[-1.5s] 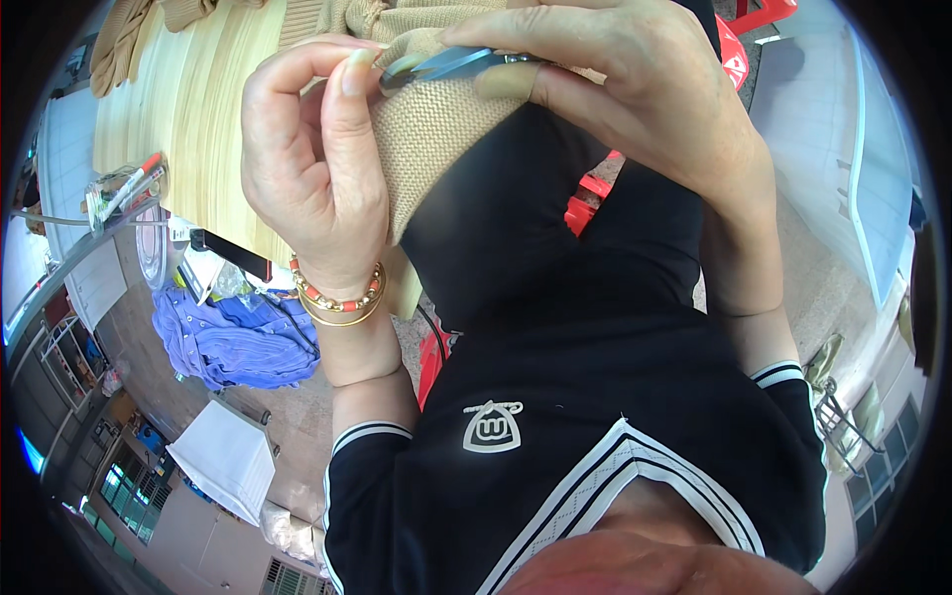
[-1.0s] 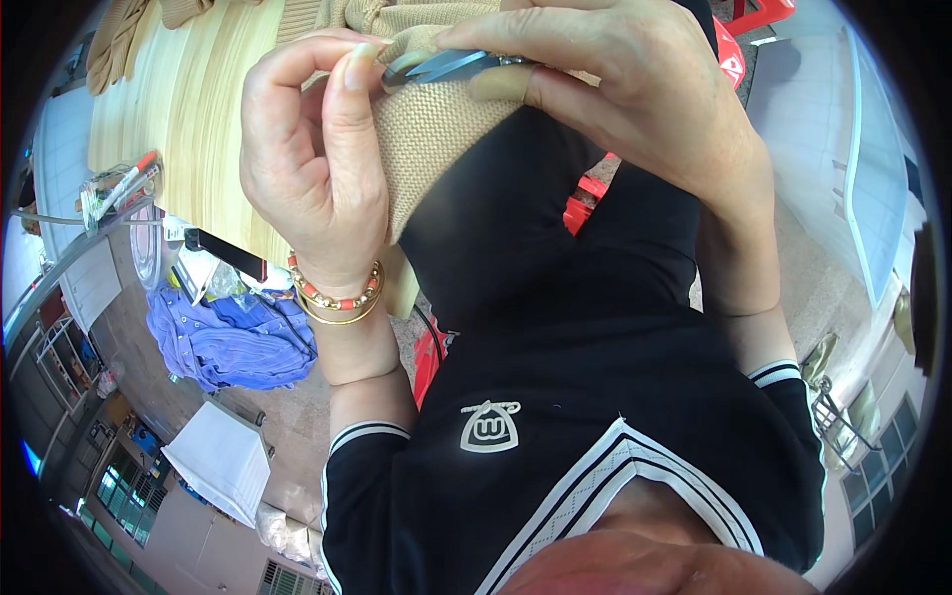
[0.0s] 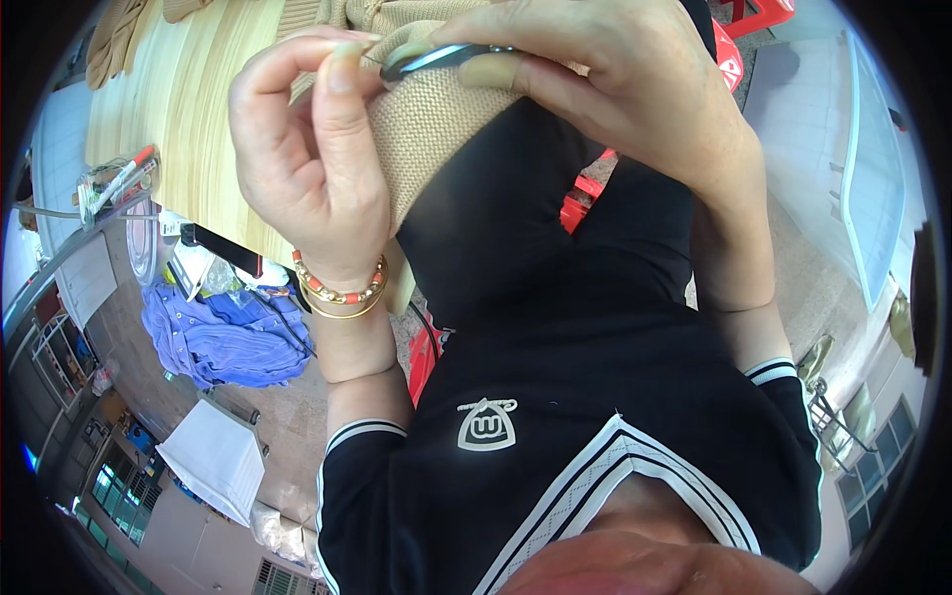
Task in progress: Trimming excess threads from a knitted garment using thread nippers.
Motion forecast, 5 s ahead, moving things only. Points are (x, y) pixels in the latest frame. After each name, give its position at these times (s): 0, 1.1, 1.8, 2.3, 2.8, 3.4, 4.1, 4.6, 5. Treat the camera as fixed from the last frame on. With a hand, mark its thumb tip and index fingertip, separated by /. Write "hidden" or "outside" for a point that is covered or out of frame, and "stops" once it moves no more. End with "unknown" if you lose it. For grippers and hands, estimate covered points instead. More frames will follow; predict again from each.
beige knitted cardigan: (421, 119) (459, 125) (474, 123) (495, 115) (476, 103) (513, 33) (479, 111) stops
metal thread nippers: (464, 52) hidden (543, 77) (549, 73) (541, 74) (548, 71) (567, 106) (550, 84) (533, 81)
left hand: (330, 61)/(326, 44) (380, 170)/(361, 107) (397, 110)/(396, 96) (418, 92)/(418, 87) (321, 114)/(351, 81) (458, 99)/(438, 81) (433, 75)/(416, 67) (408, 66)/(394, 55) (400, 73)/(389, 58)
right hand: (475, 57)/(441, 8) outside (524, 92)/(465, 45) (519, 85)/(459, 50) (529, 88)/(469, 45) (517, 92)/(466, 45) (566, 135)/(546, 39) (583, 116)/(564, 48) (527, 70)/(486, 28)

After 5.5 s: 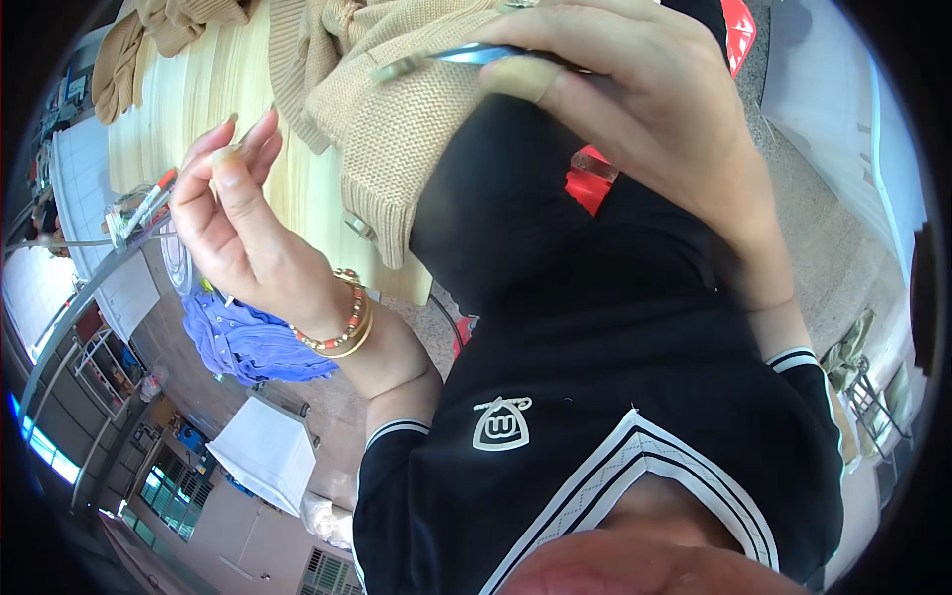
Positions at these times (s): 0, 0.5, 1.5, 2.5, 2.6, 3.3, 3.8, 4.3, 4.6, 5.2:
beige knitted cardigan: (402, 112) (417, 122) (395, 123) (401, 114) (404, 113) (368, 86) (354, 89) (405, 158) (424, 168) (397, 177)
metal thread nippers: (498, 54) (496, 59) (466, 59) (448, 44) (457, 43) (462, 85) (427, 108) (514, 51) (512, 67) (486, 181)
left hand: (222, 158)/(233, 141) (374, 88)/(381, 50) (362, 78)/(375, 57) (374, 73)/(387, 50) (370, 74)/(386, 51) (366, 143)/(349, 130) (349, 148)/(330, 138) (242, 189)/(273, 175) (359, 226)/(370, 194) (363, 233)/(377, 194)
right hand: (502, 67)/(465, 28) (505, 89)/(465, 38) (481, 87)/(444, 21) (489, 64)/(437, 4) (498, 51)/(449, 8) (480, 123)/(437, 41) (448, 114)/(397, 68) (512, 89)/(489, 30) (511, 102)/(484, 45) (495, 219)/(438, 159)

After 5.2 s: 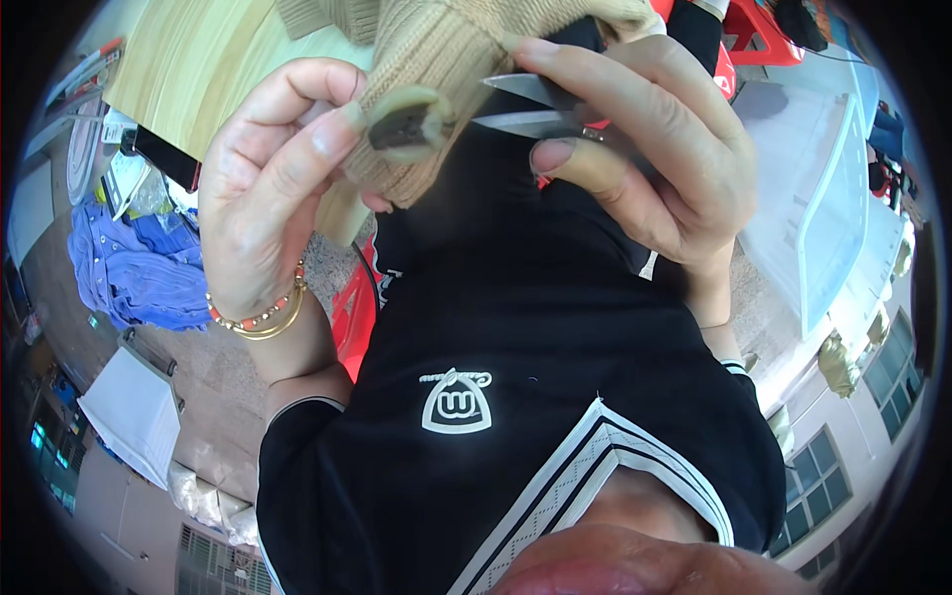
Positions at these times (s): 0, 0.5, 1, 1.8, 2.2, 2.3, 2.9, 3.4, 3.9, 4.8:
beige knitted cardigan: (439, 52) outside outside outside outside outside outside outside outside outside
metal thread nippers: (568, 116) (655, 69) (614, 45) (587, 13) (579, 16) (582, 22) (599, 9) (713, 64) (611, 34) (601, 76)
left hand: (324, 129)/(363, 81) outside outside outside (425, 20)/outside (469, 37)/outside outside outside outside unknown
right hand: (538, 172)/(525, 53) (609, 117)/outside (596, 91)/outside (542, 33)/outside (534, 32)/outside (536, 36)/outside (552, 28)/outside (652, 76)/outside (644, 89)/(690, 36) (529, 121)/(627, 14)

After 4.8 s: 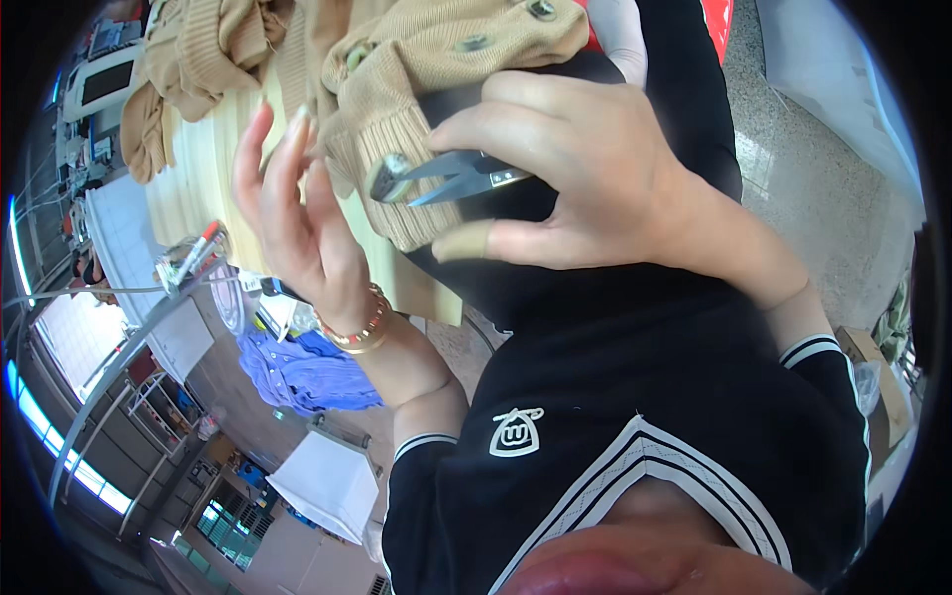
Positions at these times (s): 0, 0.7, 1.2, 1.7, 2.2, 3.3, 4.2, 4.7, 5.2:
beige knitted cardigan: (402, 82) (468, 20) (498, 38) outside (361, 28) (531, 102) (516, 109) (510, 115) (473, 154)
metal thread nippers: (483, 174) (424, 236) (416, 229) (404, 234) hidden (621, 34) (593, 73) (579, 74) (598, 77)
left hand: (317, 165)/(304, 111) outside (495, 3)/(552, 13) outside unknown
right hand: (470, 222)/(457, 135) (439, 216)/(399, 181) (435, 208)/(402, 184) (428, 240)/(410, 194) (557, 14)/outside (585, 59)/outside (594, 58)/(567, 8) (595, 58)/(569, 21) (577, 114)/(549, 28)

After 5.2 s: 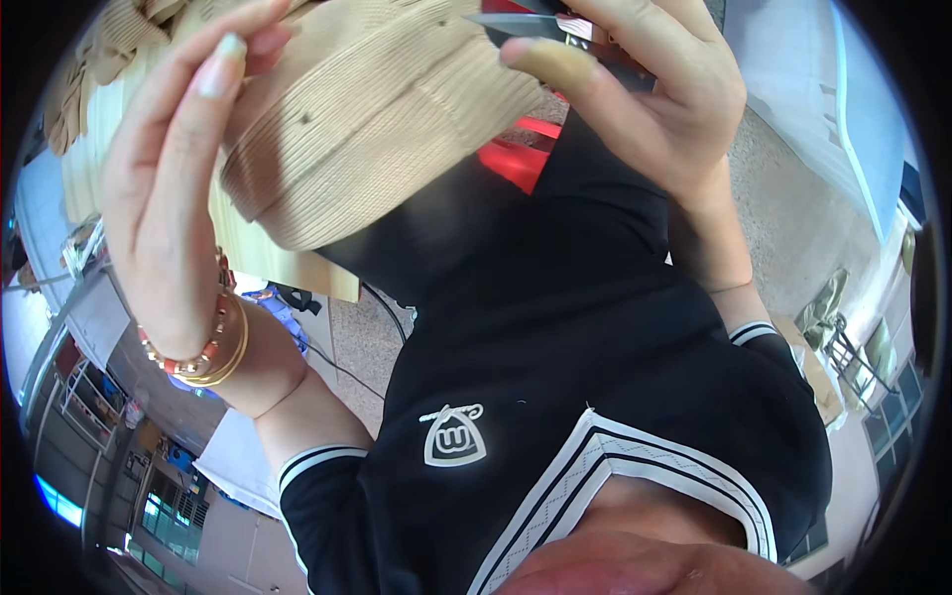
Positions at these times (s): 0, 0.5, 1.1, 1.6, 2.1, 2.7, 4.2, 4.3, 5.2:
beige knitted cardigan: (372, 112) (341, 143) (340, 141) (328, 167) (371, 110) (332, 126) (346, 129) (343, 131) (281, 186)
metal thread nippers: (558, 28) (397, 102) (364, 105) (523, 55) (480, 74) (433, 100) (440, 77) (453, 73) (285, 197)
left hand: (203, 68)/(262, 11) (240, 184)/(233, 132) (256, 208)/(235, 160) (214, 219)/(226, 188) (277, 158)/(259, 116) (215, 209)/(220, 168) (217, 224)/(234, 191) (219, 227)/(238, 190) (231, 227)/(236, 180)
right hand: (518, 71)/outside (412, 128)/(350, 49) (385, 127)/(333, 65) (520, 159)/(526, 88) outside (438, 131)/(389, 38) (441, 119)/(400, 44) (440, 117)/(399, 39) (325, 222)/(240, 177)

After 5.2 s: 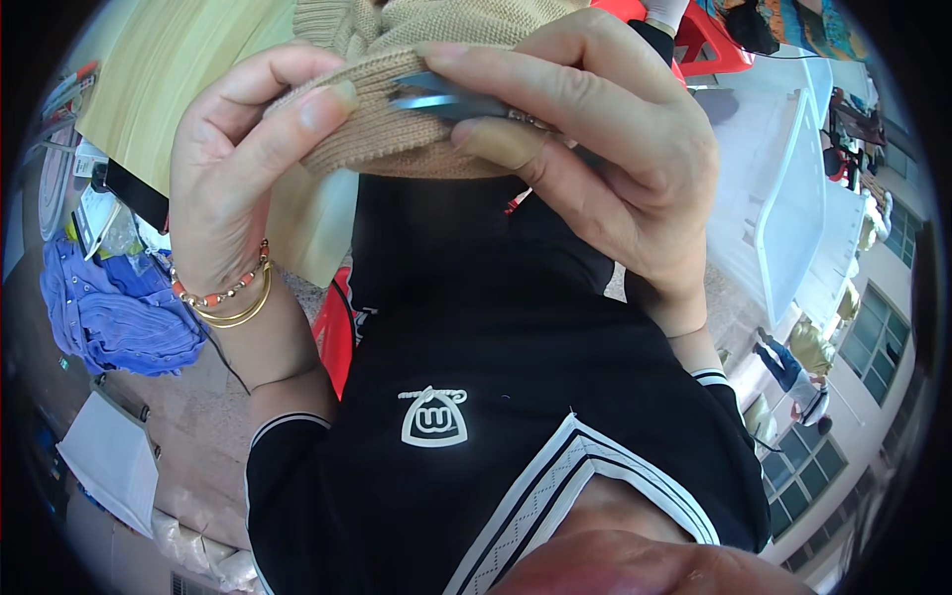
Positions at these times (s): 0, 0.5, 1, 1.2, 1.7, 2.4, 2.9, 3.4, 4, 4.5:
beige knitted cardigan: (402, 97) (413, 103) (407, 112) (407, 110) (409, 108) (539, 103) (680, 127) (573, 92) (552, 87) (546, 82)
metal thread nippers: (476, 101) (472, 99) (453, 103) (456, 104) (447, 107) hidden hidden (661, 126) (645, 120) (668, 110)
left hand: (311, 105)/(339, 62) (316, 94)/(360, 61) (319, 90)/(367, 58) (326, 92)/(370, 61) (329, 88)/(369, 62) (439, 84)/(446, 48) (648, 98)/(637, 58) (587, 34)/outside (555, 28)/outside (527, 18)/outside
right hand: (484, 151)/(450, 49) (497, 143)/(470, 59) (494, 137)/(461, 70) (491, 137)/(454, 65) (500, 131)/(465, 73) (632, 165)/(663, 132) (766, 151)/(764, 144) (631, 117)/(687, 69) (615, 115)/(666, 77) (636, 129)/(664, 43)

